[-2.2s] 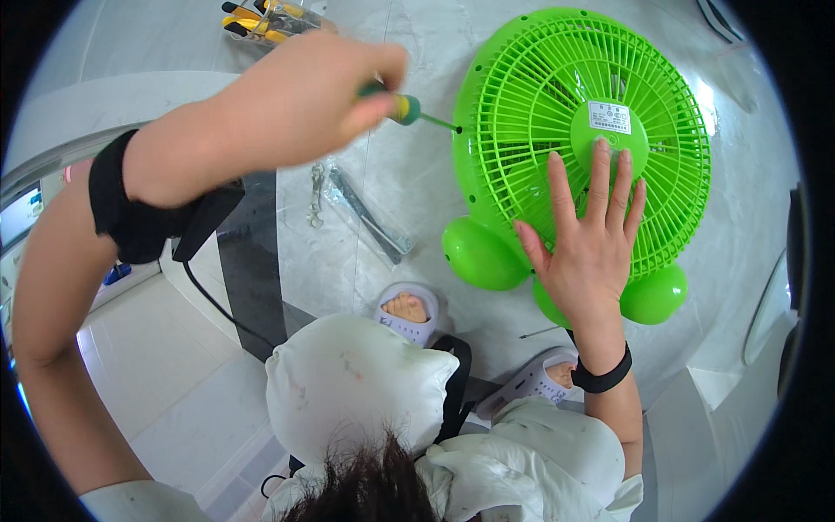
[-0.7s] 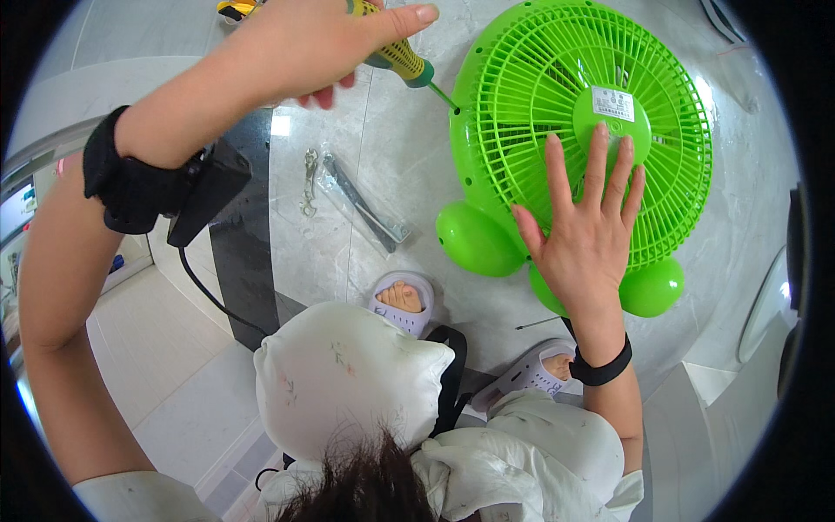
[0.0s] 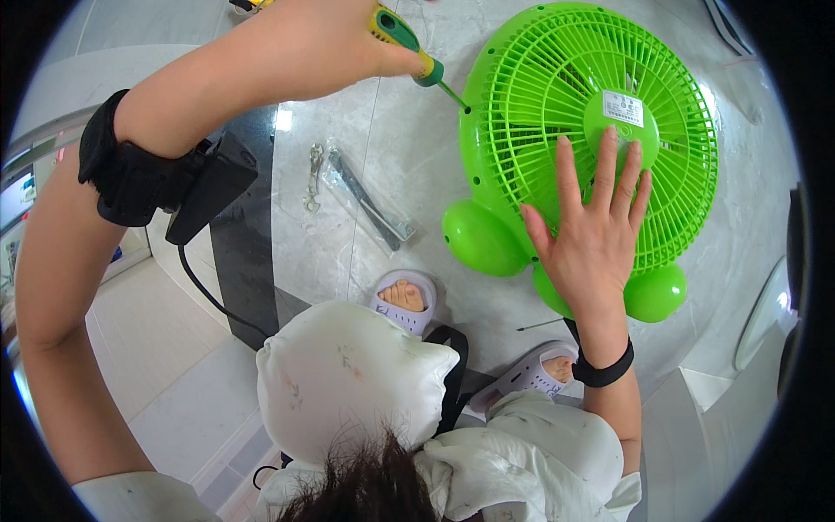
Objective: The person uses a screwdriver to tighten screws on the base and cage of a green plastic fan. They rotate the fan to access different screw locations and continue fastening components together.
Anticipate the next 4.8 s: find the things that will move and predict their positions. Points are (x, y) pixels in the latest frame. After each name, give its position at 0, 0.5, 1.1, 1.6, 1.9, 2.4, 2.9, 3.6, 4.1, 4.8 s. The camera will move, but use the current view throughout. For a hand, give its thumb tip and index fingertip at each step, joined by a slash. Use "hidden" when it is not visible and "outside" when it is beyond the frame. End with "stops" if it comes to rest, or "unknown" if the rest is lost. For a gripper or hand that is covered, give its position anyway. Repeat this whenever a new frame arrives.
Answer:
yellow and green screwdriver: (417, 61) (413, 67) (415, 94) (430, 89) (404, 84) (374, 97) (375, 196) (377, 196) (379, 193) hidden
green plastic fan: hidden hidden (599, 152) (606, 157) (601, 156) (585, 158) (570, 153) stops
left hand: (428, 39)/(423, 3) (405, 58)/(387, 23) (410, 97)/(391, 82) (408, 87)/(431, 55) (394, 77)/(382, 74) (351, 117)/(343, 89) (351, 217)/(357, 193) (345, 215)/(354, 190) (343, 216)/(357, 186) (385, 212)/(427, 190)

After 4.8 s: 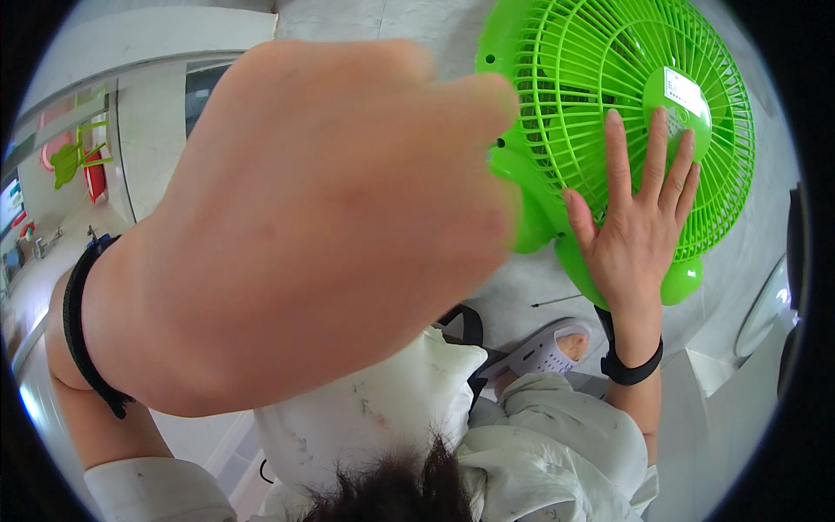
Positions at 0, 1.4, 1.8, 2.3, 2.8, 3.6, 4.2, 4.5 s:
yellow and green screwdriver: hidden (438, 142) (445, 150) (456, 146) (450, 174) (445, 177) (511, 181) (440, 183)
green plastic fan: (612, 130) hidden (624, 136) (648, 140) (647, 142) (635, 143) (643, 145) (643, 146)
left hand: (407, 197)/(467, 169) (403, 192)/(412, 111) (459, 145)/(441, 106) (422, 146)/(422, 92) (426, 176)/(397, 163) (417, 146)/(386, 129) (490, 216)/(492, 108) (412, 217)/(405, 147)

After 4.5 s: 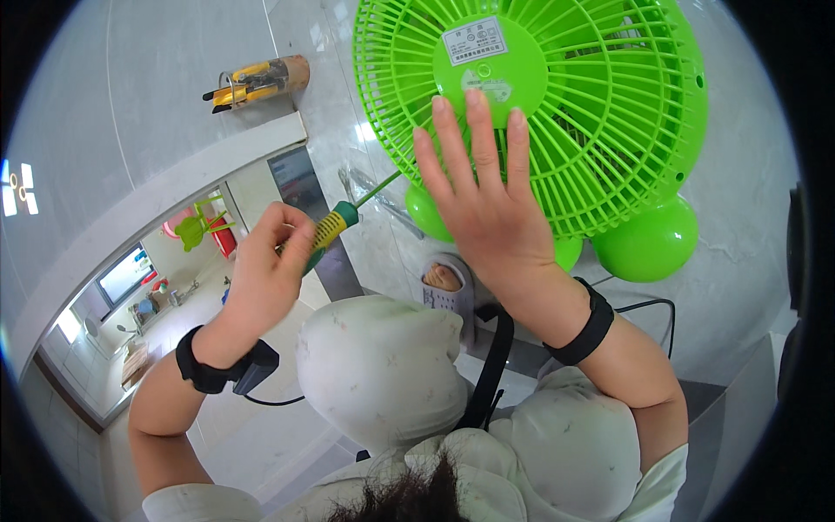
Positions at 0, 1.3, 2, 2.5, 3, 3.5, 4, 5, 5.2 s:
yellow and green screwdriver: (335, 223) (325, 211) (334, 212) (320, 155) (287, 255) (322, 239) (332, 227) (319, 219) (346, 212)
green plastic fan: (532, 103) (533, 104) (536, 100) (496, 104) (483, 119) (477, 120) (470, 121) (492, 108) (490, 108)
left hand: (317, 245)/(306, 213) (307, 253)/(298, 208) (320, 246)/(320, 214) (291, 176)/(299, 146) (268, 278)/(263, 244) (307, 266)/(309, 240) (313, 259)/(319, 231) (306, 242)/(317, 215) (314, 257)/(337, 235)
right hand: (450, 181)/(427, 134) (449, 179)/(426, 133) (448, 181)/(422, 131) (545, 197)/(517, 101) (527, 213)/(538, 124) unknown

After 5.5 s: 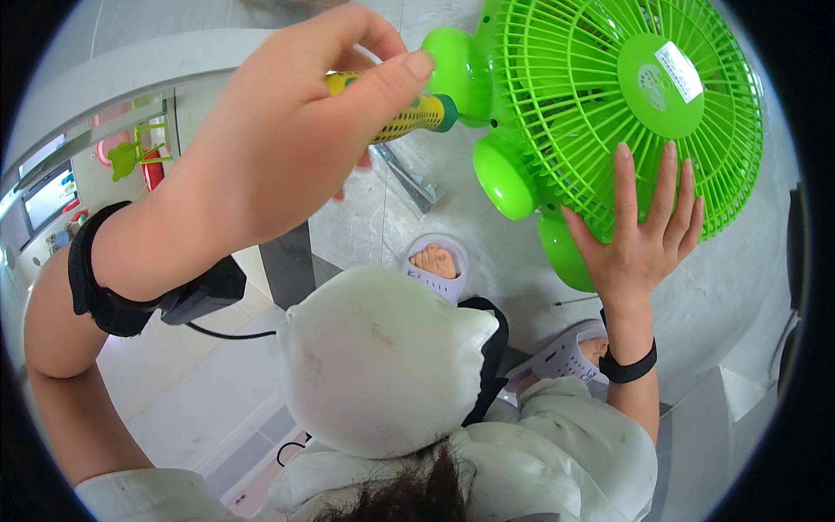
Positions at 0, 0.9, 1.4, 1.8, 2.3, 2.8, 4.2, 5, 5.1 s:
yellow and green screwdriver: (421, 112) hidden hidden hidden (413, 112) (406, 125) (382, 104) (418, 116) (423, 118)
left hand: (403, 85)/(388, 87) (403, 159)/(415, 94) (395, 164)/(397, 92) (399, 144)/(413, 74) (425, 123)/(453, 44) (388, 101)/(386, 100) (406, 100)/(385, 73) (396, 176)/(424, 120) (419, 153)/(426, 100)
right hand: (574, 201)/(617, 146) (580, 202)/(638, 151) (582, 200)/(635, 149) (583, 200)/(633, 149) (580, 197)/(626, 146) (572, 199)/(609, 148) (579, 196)/(621, 150) (580, 201)/(635, 155) (580, 201)/(636, 153)

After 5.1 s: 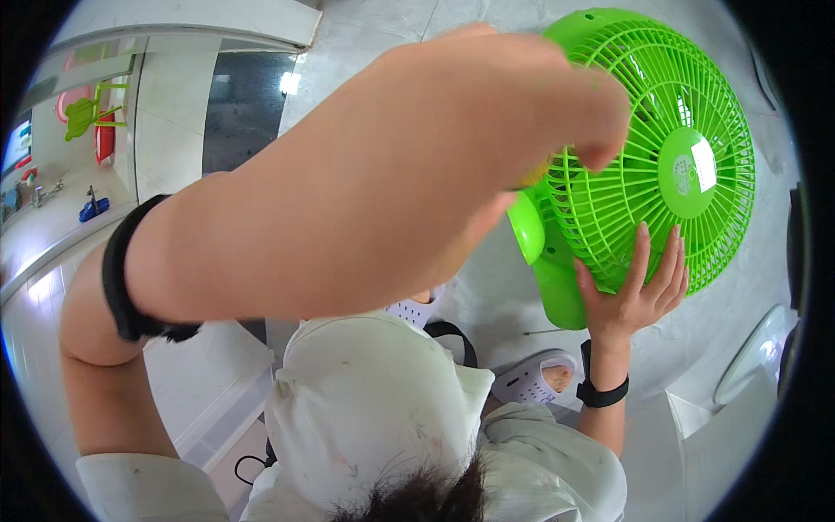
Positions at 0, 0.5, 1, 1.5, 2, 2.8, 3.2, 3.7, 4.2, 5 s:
yellow and green screwdriver: (531, 176) (581, 195) (541, 167) (524, 172) (543, 175) (544, 188) (541, 186) (541, 176) (594, 282) (564, 248)
green plastic fan: (626, 163) (586, 147) (611, 152) (610, 154) (610, 155) (611, 156) (607, 156) (604, 149) (602, 145) (598, 138)
left hand: (503, 208)/(555, 165) (597, 239)/(610, 152) (511, 88)/(491, 65) (522, 92)/(496, 62) (521, 91)/(496, 62) (519, 92)/(498, 61) (519, 95)/(501, 58) (518, 116)/(492, 61) (519, 186)/(486, 101) (507, 184)/(483, 99)
right hand: (580, 251)/(642, 220) (630, 273)/(605, 198) (640, 226)/(558, 160) (557, 237)/(542, 140) (579, 248)/(563, 179) (596, 249)/(556, 187) (597, 240)/(545, 173) (608, 223)/(548, 169) (629, 344)/(596, 320) (583, 322)/(579, 253)

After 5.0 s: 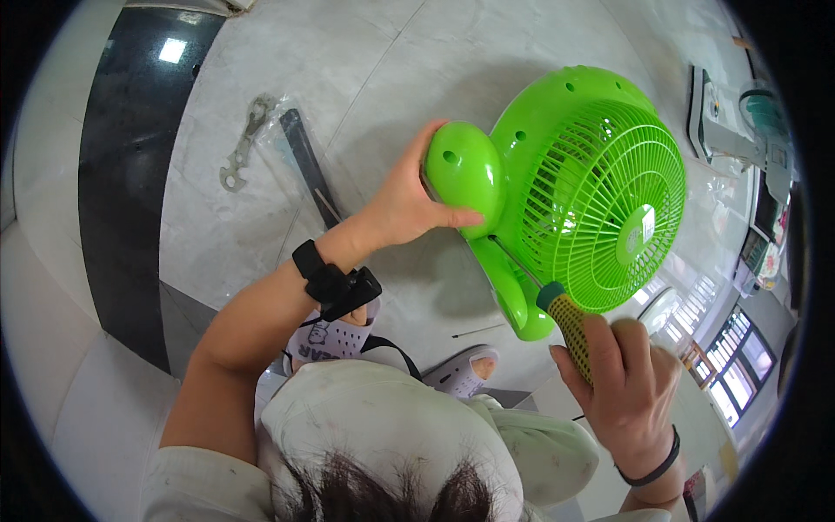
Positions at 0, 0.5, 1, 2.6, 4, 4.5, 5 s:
yellow and green screwdriver: (561, 308) (560, 308) (615, 336) (497, 163) (497, 212) (516, 195) (511, 208)
green plastic fan: (574, 196) (572, 199) (571, 203) (550, 178) (541, 181) (548, 182) (551, 183)
left hand: (476, 221)/(452, 120) (482, 217)/(455, 127) (481, 211)/(452, 122) (486, 213)/(455, 124) (486, 203)/(461, 163) (482, 201)/(453, 164) (481, 212)/(453, 162)
right hand: (570, 359)/(585, 322) (564, 349)/(567, 323) (622, 372)/(652, 347) (536, 225)/(551, 200) (534, 279)/(544, 183) (551, 262)/(562, 198) (554, 276)/(570, 225)

